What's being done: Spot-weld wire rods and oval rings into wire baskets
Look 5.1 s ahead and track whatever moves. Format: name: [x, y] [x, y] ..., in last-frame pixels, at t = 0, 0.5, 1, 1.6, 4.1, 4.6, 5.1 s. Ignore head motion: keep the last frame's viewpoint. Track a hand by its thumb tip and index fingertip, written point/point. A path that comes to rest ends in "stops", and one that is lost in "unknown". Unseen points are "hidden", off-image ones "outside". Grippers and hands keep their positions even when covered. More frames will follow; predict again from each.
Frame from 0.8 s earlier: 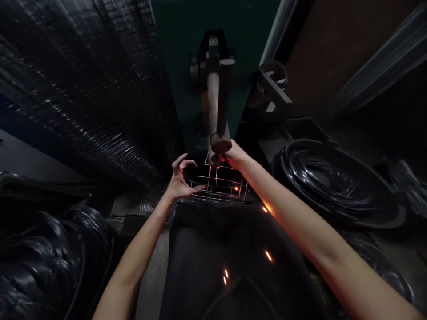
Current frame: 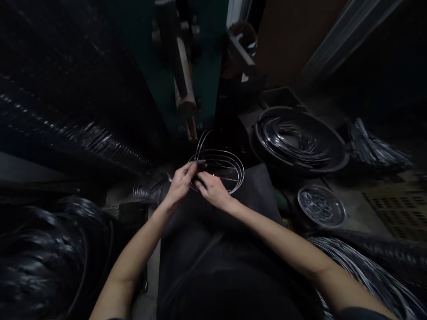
round wire basket: [221, 172] [211, 213] [222, 243] [221, 241] [219, 194] [188, 177] [189, 174]
left hand: [193, 168]/[200, 166] [185, 153]/[187, 154] [191, 169]/[193, 162] [184, 150]/[185, 147] [173, 187]/[190, 194] [167, 182]/[177, 182] [175, 170]/[175, 166]
right hand: [196, 185]/[194, 187] [225, 150]/[216, 141] [224, 164]/[212, 155] [210, 147]/[205, 144] [257, 129]/[247, 132] [313, 195]/[311, 193] unknown

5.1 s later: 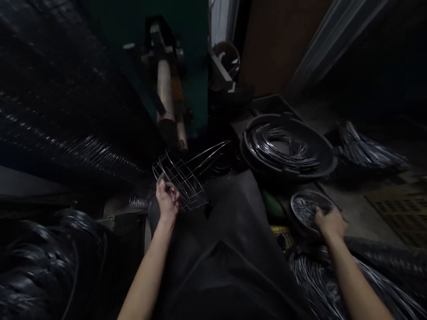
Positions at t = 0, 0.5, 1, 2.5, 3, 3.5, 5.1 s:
round wire basket: [179, 181] [162, 180] [155, 180] [160, 183] [152, 180] [178, 187] [173, 183]
small metal wire piece: hidden [207, 166] [194, 160] [184, 154] [178, 155] hidden hidden
left hand: [164, 178]/[166, 174] [149, 181]/[150, 175] [144, 183]/[145, 176] [145, 177]/[148, 175] [141, 172]/[143, 172] [186, 213]/[182, 201] [175, 196]/[167, 183]

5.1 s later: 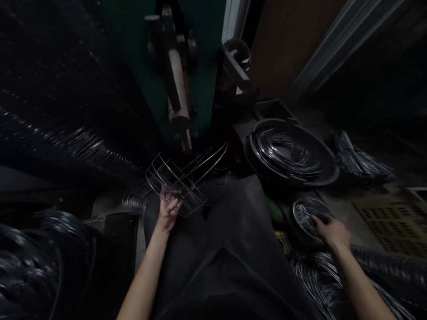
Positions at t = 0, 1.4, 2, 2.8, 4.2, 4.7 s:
round wire basket: [175, 185] [162, 190] [167, 193] [173, 207] hidden hidden
left hand: [178, 199]/[168, 185] [162, 198]/[157, 189] [160, 195]/[162, 194] [176, 218]/[164, 208] unknown
right hand: [312, 214]/[313, 217] [190, 156]/[196, 157] [195, 157]/[200, 158] [231, 193]/[228, 186] [252, 234]/[252, 220] [291, 158]/[294, 154]

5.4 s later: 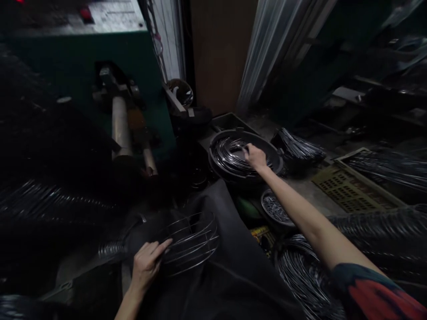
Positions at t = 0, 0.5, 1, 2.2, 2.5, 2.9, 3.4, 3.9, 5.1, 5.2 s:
round wire basket: [187, 242] [183, 247] [183, 249] [166, 215] [163, 207] [160, 201] [157, 196] [161, 196] [149, 199] [151, 199]
pair of curved wire rods: [235, 155] [199, 179] [160, 187] [155, 177] [156, 175] [154, 179] [156, 176] [163, 174] [144, 184] [145, 185]
left hand: [161, 250]/[170, 240] [191, 211]/[197, 201] [164, 213]/[170, 219] [166, 225]/[134, 204] [162, 215]/[132, 193] [159, 209]/[127, 187] [156, 203]/[125, 178] [156, 203]/[122, 175] [144, 205]/[103, 183] [144, 205]/[102, 183]
right hand: [244, 148]/[245, 147] [192, 136]/[192, 140] [158, 206]/[167, 205] [141, 178]/[152, 175] [140, 170]/[150, 169] [137, 166]/[148, 165] [137, 164]/[151, 160] [148, 152]/[154, 159] [136, 160]/[147, 159] [136, 160]/[147, 158]

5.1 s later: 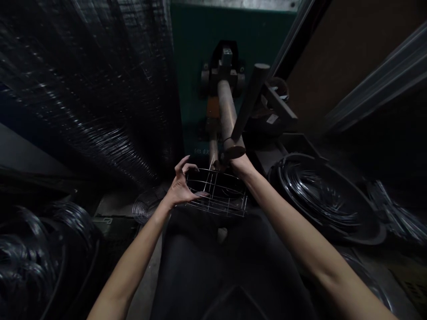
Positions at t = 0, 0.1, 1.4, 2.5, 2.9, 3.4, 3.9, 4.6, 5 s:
round wire basket: [218, 192] [219, 193] [259, 289] [233, 261] [236, 249] [237, 214] [231, 195] [228, 191] [223, 191]
pair of curved wire rods: [213, 173] [213, 174] [241, 210] [247, 199] [240, 198] [240, 169] [233, 170] [232, 167] [223, 169]
left hand: [209, 195]/[188, 156] [209, 194]/[187, 156] [199, 223]/[202, 217] [239, 202]/[239, 200] [222, 260]/[222, 233] [225, 219]/[212, 189] [222, 200]/[206, 167] [220, 194]/[205, 157] [214, 194]/[195, 161]
right hand: [219, 146]/[227, 149] [218, 145]/[226, 148] [288, 242]/[277, 225] [229, 232]/[227, 235] [227, 210]/[230, 208] [227, 173]/[232, 172] [224, 160]/[232, 160] [231, 146]/[235, 153] [231, 140]/[233, 147]

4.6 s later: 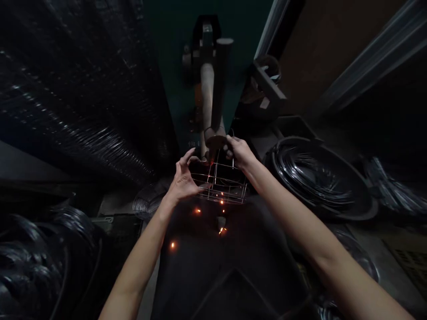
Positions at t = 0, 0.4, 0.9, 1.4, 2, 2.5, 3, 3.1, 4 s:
round wire basket: [219, 182] [213, 183] [211, 180] [208, 180] [216, 200] [219, 209] [234, 303] [229, 296] [226, 290]
pair of curved wire rods: [222, 158] [212, 161] [207, 163] [204, 163] [229, 164] [238, 187] [223, 178] [220, 185] [210, 163]
left hand: [211, 187]/[191, 150] [205, 186]/[182, 155] [203, 182]/[177, 151] [201, 182]/[175, 150] [194, 219]/[195, 186] [225, 199]/[225, 206] [207, 181]/[210, 180] [206, 188]/[207, 182] [200, 167]/[201, 162]
right hand: [219, 137]/[225, 143] [217, 130]/[222, 137] [209, 130]/[214, 136] [207, 133]/[211, 139] [228, 140]/[232, 150] [226, 221]/[218, 216] [248, 186]/[237, 173] [246, 191]/[232, 178] [227, 168]/[219, 164]

